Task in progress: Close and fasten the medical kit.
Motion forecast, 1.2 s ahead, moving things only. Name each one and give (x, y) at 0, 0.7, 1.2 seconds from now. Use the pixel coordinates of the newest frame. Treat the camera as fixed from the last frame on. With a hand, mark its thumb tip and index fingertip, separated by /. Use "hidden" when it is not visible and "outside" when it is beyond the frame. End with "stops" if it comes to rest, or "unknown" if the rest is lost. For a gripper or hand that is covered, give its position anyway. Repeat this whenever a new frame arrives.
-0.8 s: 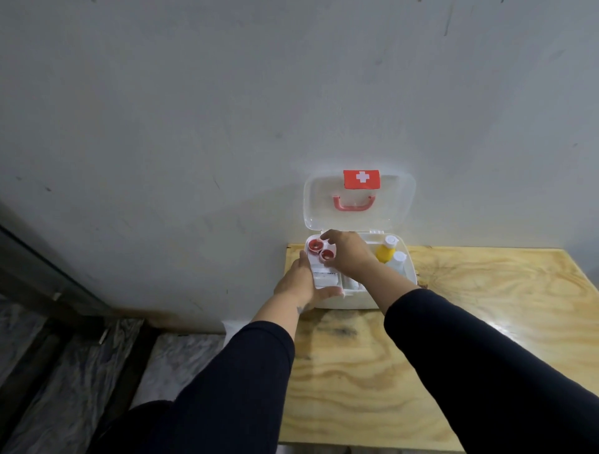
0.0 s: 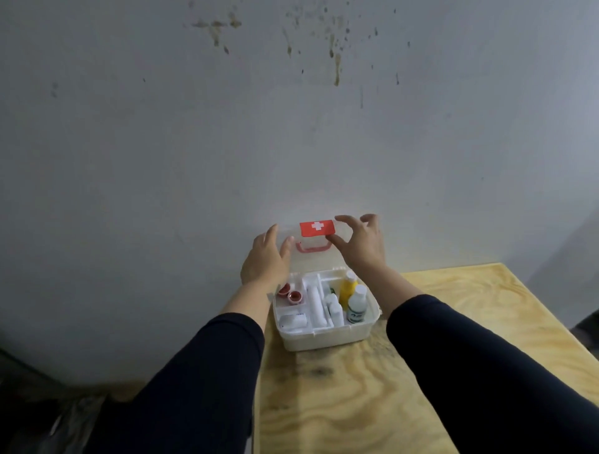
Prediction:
clear first aid kit lid with red handle and latch: (315, 245) (325, 299) (322, 290)
left hand: (288, 234)/(274, 221) (312, 351)/(292, 317) (317, 313)/(307, 279)
right hand: (329, 231)/(338, 215) (351, 344)/(355, 306) (341, 313)/(335, 278)

